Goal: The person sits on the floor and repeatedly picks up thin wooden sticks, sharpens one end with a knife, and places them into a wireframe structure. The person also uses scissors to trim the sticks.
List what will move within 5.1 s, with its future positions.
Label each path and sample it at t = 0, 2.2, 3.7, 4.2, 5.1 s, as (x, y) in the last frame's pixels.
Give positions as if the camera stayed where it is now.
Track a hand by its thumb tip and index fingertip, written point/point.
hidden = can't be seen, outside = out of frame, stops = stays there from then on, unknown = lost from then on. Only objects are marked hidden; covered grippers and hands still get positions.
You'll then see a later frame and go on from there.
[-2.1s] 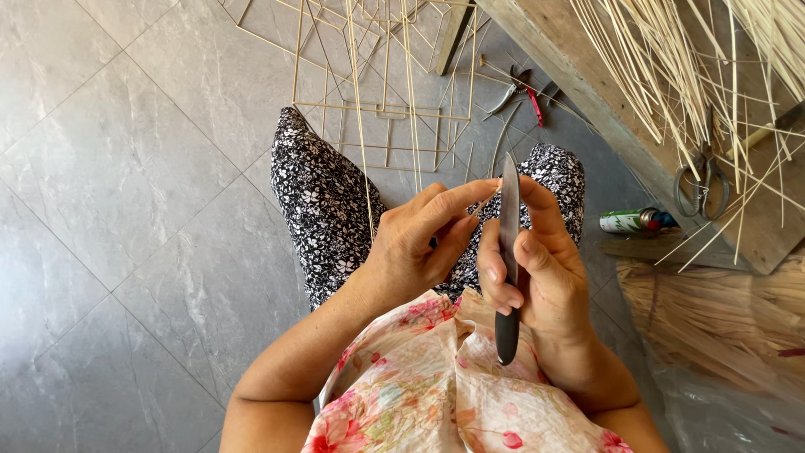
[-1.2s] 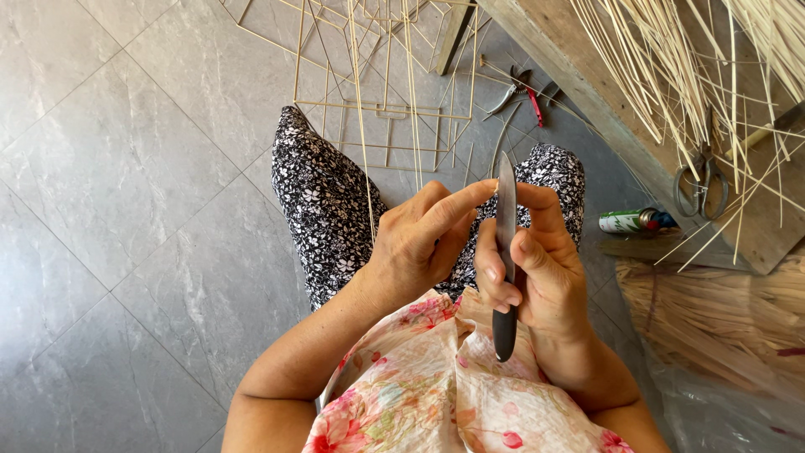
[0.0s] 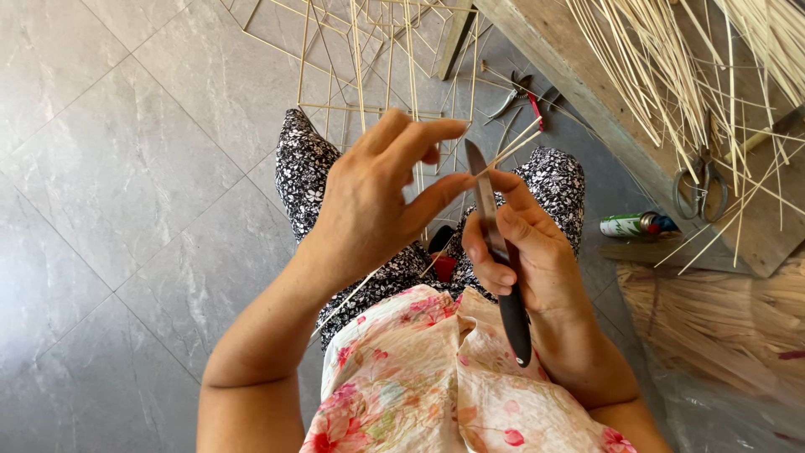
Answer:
black-handled knife: (497, 249) (425, 281) (509, 270) (509, 271) (618, 163)
thin bamboo stick: (434, 229) (364, 129) (387, 116) (404, 120) (400, 107)
left hand: (464, 181)/(455, 137) (399, 16)/(400, 16) (376, 101)/(382, 105) (396, 117)/(404, 117) (426, 151)/(435, 142)
right hand: (511, 209)/(485, 173) (394, 245)/(374, 241) (510, 237)/(483, 214) (507, 238)/(481, 216) (615, 132)/(624, 129)

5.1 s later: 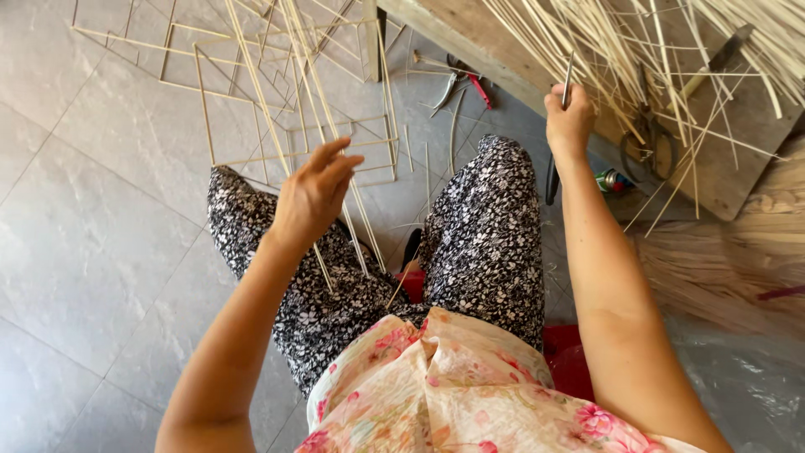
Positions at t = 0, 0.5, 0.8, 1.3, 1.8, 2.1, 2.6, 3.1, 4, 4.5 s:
black-handled knife: (561, 123) (561, 88) (574, 80) (578, 92) (545, 126) (497, 197) (461, 213) (482, 140) (601, 74) (592, 73)
large metal scissors: (646, 126) (646, 126) (646, 126) (646, 126) (646, 126) (646, 126) (646, 126) (646, 126) (648, 105) (648, 120)
thin bamboo stick: hidden hidden hidden (538, 47) (507, 59) (375, 118) hidden hidden (200, 191) (390, 155)
left hand: (351, 172)/(356, 161) (357, 200)/(364, 188) (354, 203)/(360, 192) (366, 209)/(369, 197) (379, 201)/(386, 184) (394, 229)/(418, 188) (359, 232)/(370, 216) (163, 205)/(149, 188) (131, 223)/(137, 219) (227, 207)/(230, 198)
right hand: (550, 92)/(558, 87) (550, 82)/(562, 81) (562, 75)/(569, 76) (559, 75)/(557, 80) (524, 106)/(517, 97) (466, 191)/(457, 185) (454, 197)/(411, 199) (467, 150)/(464, 125) (644, 119)/(655, 97) (639, 153)/(658, 120)

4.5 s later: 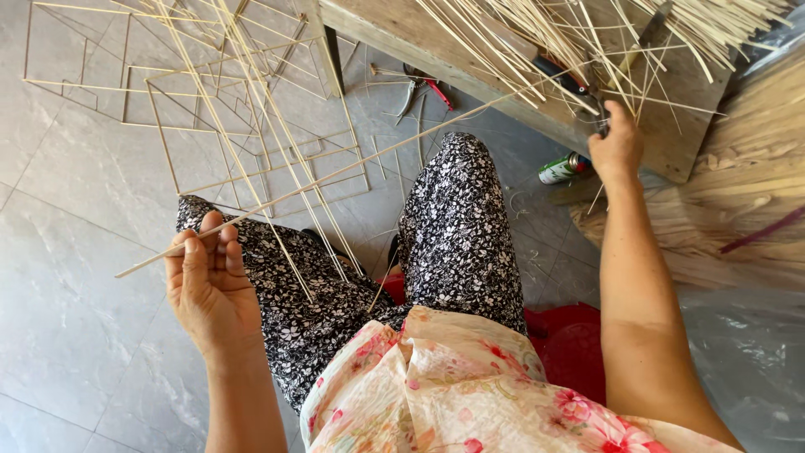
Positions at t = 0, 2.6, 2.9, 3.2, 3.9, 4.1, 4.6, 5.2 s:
black-handled knife: (541, 63) (541, 58) (553, 51) (589, 53) (371, 244) (360, 274) (351, 284) (350, 283)
large metal scissors: (596, 103) (612, 126) stops
thin bamboo stick: (346, 170) (73, 418) (223, 269) (269, 247) (303, 264) (305, 269) (312, 280) (311, 282)
left hand: (186, 243)/(188, 233) (7, 388)/outside (224, 287)/(218, 274) (270, 265)/(265, 251) (307, 277)/(295, 250) (316, 282)/(299, 250) (328, 283)/(309, 253) (325, 280)/(305, 253)
right hand: (597, 134)/(609, 101) (565, 83)/(569, 70) (583, 72)/(583, 47) (590, 76)/(600, 62) (376, 272)/(368, 200) (374, 295)/(339, 232) stops

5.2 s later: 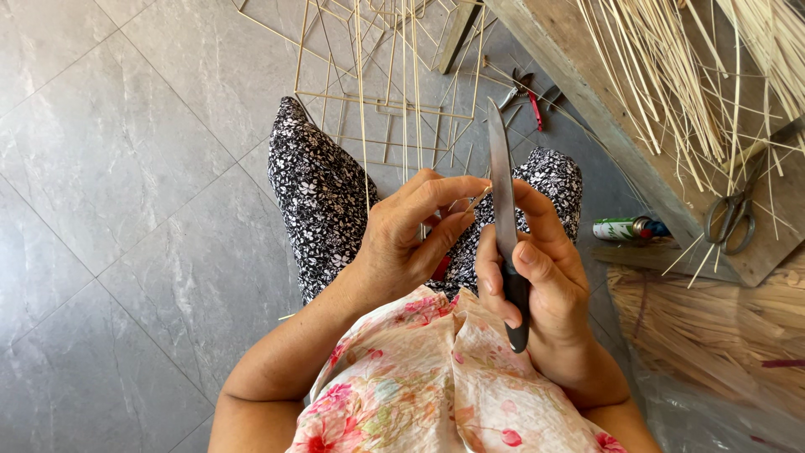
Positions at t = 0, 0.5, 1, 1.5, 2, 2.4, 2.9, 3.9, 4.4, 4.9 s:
black-handled knife: (506, 226) (504, 225) (495, 222) (488, 223) (476, 220) (476, 218) (416, 241) (411, 264) (527, 192) (495, 171)
thin bamboo stick: (463, 211) (464, 210) (455, 205) (458, 192) (438, 193) (482, 161) (402, 186) (368, 135) (416, 114) (464, 110)
left hand: (469, 217)/(482, 181) (466, 212)/(482, 182) (465, 206)/(468, 179) (457, 206)/(465, 182) (445, 193)/(444, 166) (490, 165)/(482, 162) outside/(477, 7) outside (391, 97)/(403, 111) (397, 126)/(395, 101)
right hand: (530, 247)/(508, 179) (531, 237)/(510, 174) (523, 225)/(498, 170) (511, 217)/(481, 172) (497, 205)/(464, 177) (492, 192)/(460, 163) (416, 223)/(390, 214) (400, 252)/(376, 241) (496, 181)/(506, 159) (473, 164)/(470, 171)

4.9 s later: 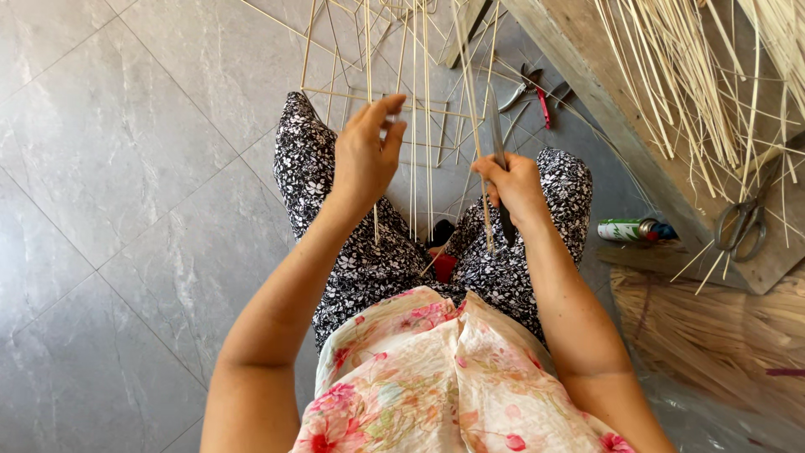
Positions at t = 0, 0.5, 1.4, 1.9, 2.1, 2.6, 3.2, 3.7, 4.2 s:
black-handled knife: (501, 170) (483, 158) (478, 153) (475, 160) (475, 162) (473, 151) (489, 154) (657, 126) (662, 121)
thin bamboo stick: (414, 126) (414, 126) (424, 113) (433, 123) (434, 122) (431, 117) (431, 114) (441, 98) (441, 98)
thin bamboo stick: (472, 107) (463, 122) (460, 109) (458, 119) (456, 118) (460, 113) (467, 100) stops
left hand: (403, 122)/(401, 96) (424, 177)/(409, 144) (436, 180)/(424, 159) (437, 181)/(444, 171) (440, 179)/(448, 173) (436, 169)/(444, 167) (433, 170)/(438, 162) (427, 191)/(418, 160) (427, 193)/(426, 167)
right hand: (479, 162)/(475, 169) (464, 148)/(459, 156) (457, 142)/(456, 149) (455, 145)/(453, 150) (453, 148)/(454, 151) (454, 142)/(454, 147) (472, 146)/(466, 147) (650, 111)/(661, 102) (652, 126)/(661, 131)

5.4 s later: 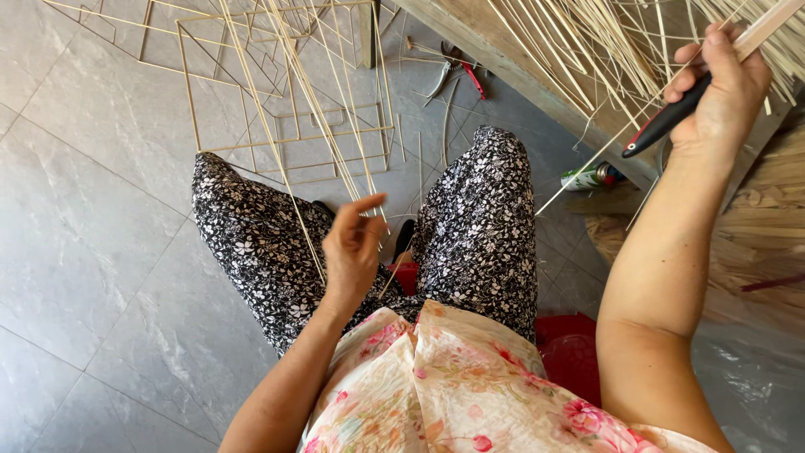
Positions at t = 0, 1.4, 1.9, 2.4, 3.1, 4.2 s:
black-handled knife: (720, 70) (575, 99) (495, 183) (444, 215) (410, 238) (401, 267)
thin bamboo stick: (635, 117) (532, 56) (414, 104) (271, 259) (358, 231) (369, 243)
left hand: (381, 220)/(382, 200) (387, 230)/(393, 214) (408, 241)/(419, 217) (367, 259)/(366, 245) (355, 238)/(358, 205) (367, 259)/(364, 214)
right hand: (717, 40)/(715, 46) (564, 102)/(574, 102) (477, 192)/(473, 191) (430, 233)/(420, 224) (424, 239)/(392, 187) (422, 268)/(392, 205)

